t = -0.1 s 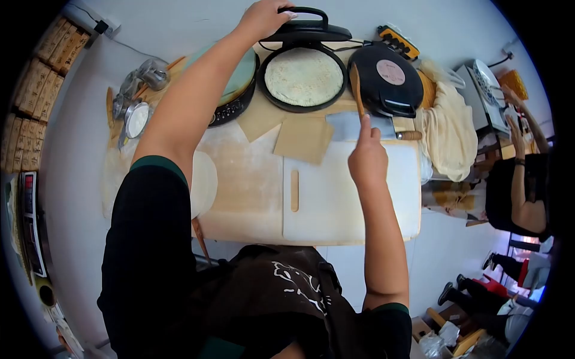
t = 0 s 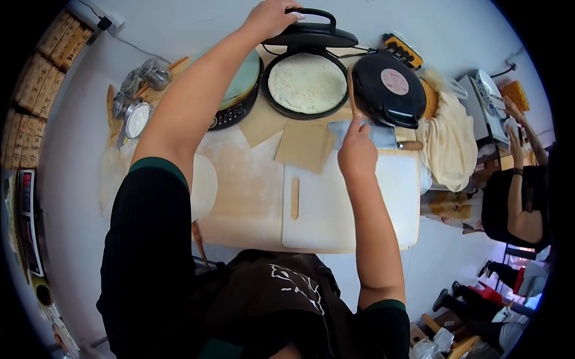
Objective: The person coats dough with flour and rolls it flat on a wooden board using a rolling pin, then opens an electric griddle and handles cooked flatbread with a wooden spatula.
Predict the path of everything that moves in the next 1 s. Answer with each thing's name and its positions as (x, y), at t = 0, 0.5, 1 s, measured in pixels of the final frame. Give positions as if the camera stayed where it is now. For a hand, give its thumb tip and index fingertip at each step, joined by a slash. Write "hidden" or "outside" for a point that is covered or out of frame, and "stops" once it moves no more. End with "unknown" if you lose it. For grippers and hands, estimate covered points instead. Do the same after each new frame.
wooden spatula: (352, 95) (326, 68) (286, 86)
right hand: (354, 144)/(362, 116) (338, 99)/(337, 80) (324, 103)/(308, 92)

